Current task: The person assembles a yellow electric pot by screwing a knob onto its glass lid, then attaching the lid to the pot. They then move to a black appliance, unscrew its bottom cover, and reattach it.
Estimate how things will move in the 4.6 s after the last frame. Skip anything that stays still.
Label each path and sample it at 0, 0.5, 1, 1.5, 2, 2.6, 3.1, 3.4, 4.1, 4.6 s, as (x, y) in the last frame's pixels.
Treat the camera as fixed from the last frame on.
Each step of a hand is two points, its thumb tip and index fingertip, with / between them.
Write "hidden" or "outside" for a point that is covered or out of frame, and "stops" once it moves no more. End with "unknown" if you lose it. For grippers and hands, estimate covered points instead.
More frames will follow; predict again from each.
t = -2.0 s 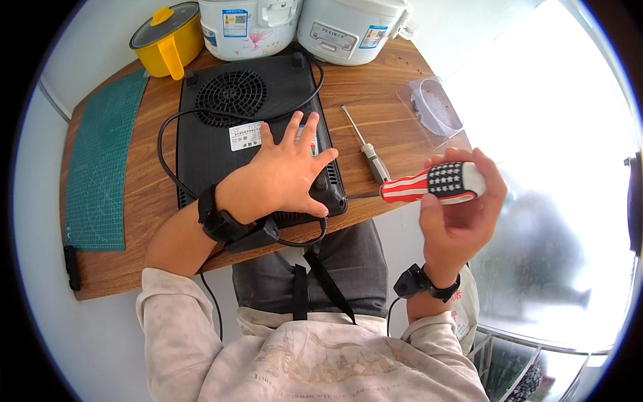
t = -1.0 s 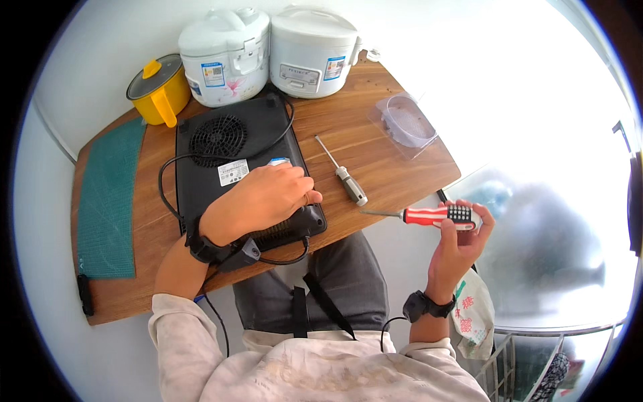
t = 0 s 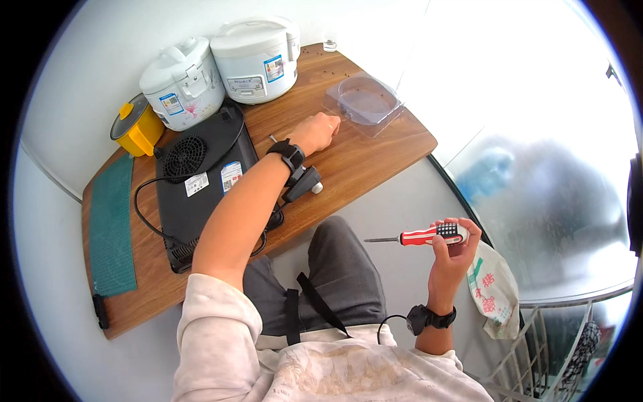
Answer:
black induction cooker: (206, 183) (206, 183) (206, 183) (210, 190) (204, 214) (201, 228) (197, 228) (196, 219) (197, 208) (197, 208)
stars-and-stripes screwdriver: (428, 236) (420, 236) (349, 237) (298, 235) (302, 226) (308, 229) (285, 237) (279, 214) (314, 206) (262, 197)
left hand: (329, 137)/(329, 135) (332, 137)/(331, 131) (128, 178)/(123, 164) (172, 186)/(171, 164) (165, 234)/(160, 208) (170, 252)/(159, 230) (169, 249)/(159, 236) (181, 245)/(167, 238) (207, 226)/(208, 211) (250, 221)/(245, 199)
right hand: (435, 238)/(459, 219) (429, 237)/(449, 217) (335, 241)/(332, 227) (276, 244)/(283, 194) (285, 229)/(286, 201) (297, 234)/(292, 212) (276, 246)/(266, 217) (263, 219)/(265, 179) (295, 189)/(280, 176) (243, 174)/(239, 173)

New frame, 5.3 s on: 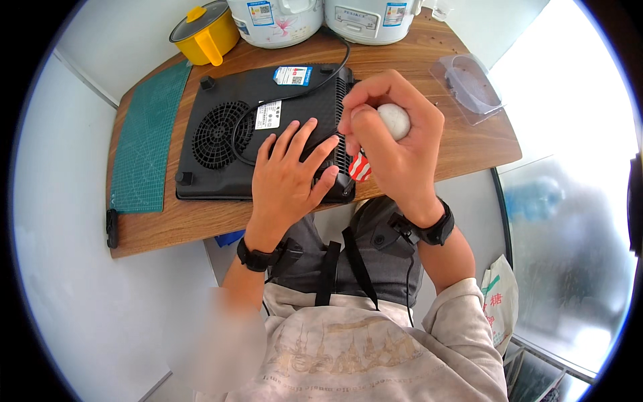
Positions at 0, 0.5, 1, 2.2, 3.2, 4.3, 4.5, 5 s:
stars-and-stripes screwdriver: (376, 144) (340, 148) (345, 144) (341, 153) (371, 164) (361, 159) (356, 161) (362, 155)
left hand: (333, 169)/(331, 142) (329, 175)/(320, 149) (324, 174)/(316, 151) (329, 173)/(319, 145) (328, 161)/(328, 136) (328, 160)/(321, 136) (327, 161)/(324, 138) (328, 165)/(328, 140)
right hand: (358, 111)/(351, 104) (330, 153)/(332, 115) (343, 163)/(328, 125) (353, 158)/(343, 129) (370, 167)/(381, 133) (364, 159)/(370, 121) (351, 160)/(351, 125) (363, 167)/(365, 126)

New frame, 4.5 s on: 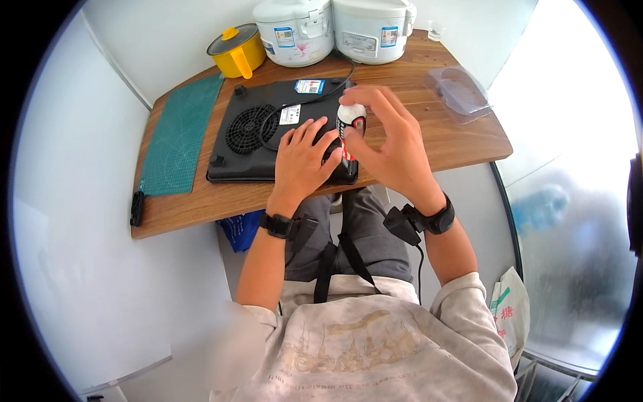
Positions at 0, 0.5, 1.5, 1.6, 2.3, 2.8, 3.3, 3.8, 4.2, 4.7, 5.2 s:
stars-and-stripes screwdriver: (351, 129) (355, 125) (353, 120) (353, 123) (351, 130) (356, 133) (359, 125) (359, 126) (366, 123) (360, 121) (358, 127)
right hand: (347, 130)/(345, 103) (357, 136)/(355, 104) (352, 135)/(349, 97) (361, 134)/(351, 100) (357, 142)/(346, 102) (351, 153)/(347, 110) (366, 143)/(353, 106) (338, 153)/(349, 119) (353, 142)/(363, 109) (355, 140)/(356, 114) (357, 143)/(358, 116)

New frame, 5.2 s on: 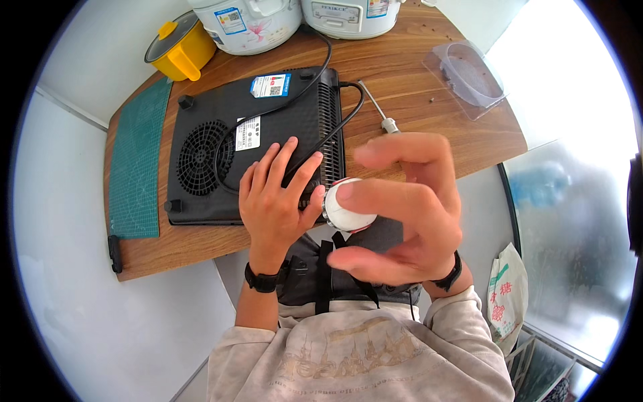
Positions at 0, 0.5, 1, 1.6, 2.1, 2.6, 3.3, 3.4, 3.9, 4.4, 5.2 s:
stars-and-stripes screwdriver: (348, 206) (332, 201) (335, 198) (345, 197) (348, 194) (343, 190) (352, 179) (346, 183) (338, 182) (341, 177) (351, 183)
right hand: (347, 225)/(348, 194) (325, 231)/(332, 187) (334, 219)/(323, 188) (349, 204)/(335, 169) (344, 208)/(337, 177) (349, 203)/(333, 178) (345, 203)/(341, 148) (342, 203)/(330, 149) (339, 202)/(322, 152) (330, 215)/(328, 156) (332, 212)/(345, 164)

